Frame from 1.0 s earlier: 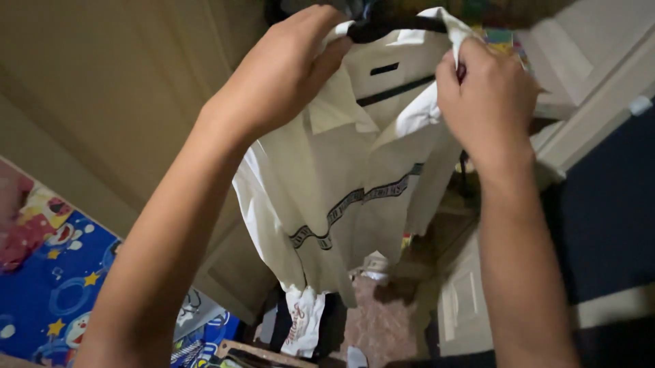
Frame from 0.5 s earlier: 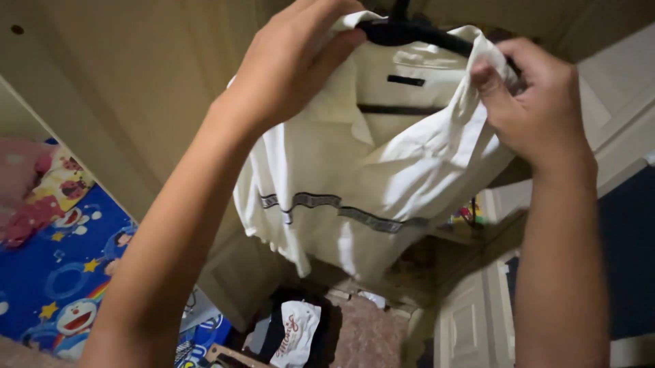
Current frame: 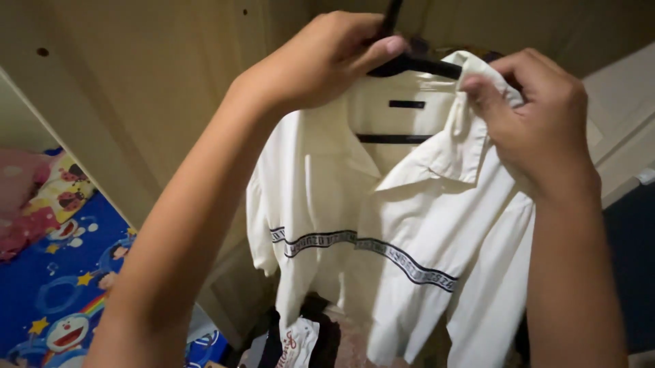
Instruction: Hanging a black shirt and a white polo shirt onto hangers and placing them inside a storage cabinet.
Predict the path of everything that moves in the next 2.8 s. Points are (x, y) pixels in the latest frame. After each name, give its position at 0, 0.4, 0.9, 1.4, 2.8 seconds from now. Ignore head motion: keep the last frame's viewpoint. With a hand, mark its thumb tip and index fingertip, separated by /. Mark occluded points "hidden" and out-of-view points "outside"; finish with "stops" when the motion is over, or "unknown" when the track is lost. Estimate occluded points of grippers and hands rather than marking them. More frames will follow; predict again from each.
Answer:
white polo shirt: (389, 210) (383, 192) (371, 177) (363, 227) (322, 197)
black plastic hanger: (399, 63) (408, 44) (407, 46) (385, 118) hidden
left hand: (399, 49)/(396, 46) (425, 25)/(411, 24) (416, 29)/(407, 21) (390, 114)/(389, 96) (310, 164)/(306, 157)
right hand: (463, 82)/(483, 83) (484, 69)/(482, 63) (505, 81)/(506, 87) (415, 169)/(412, 156) (307, 124)/(310, 123)

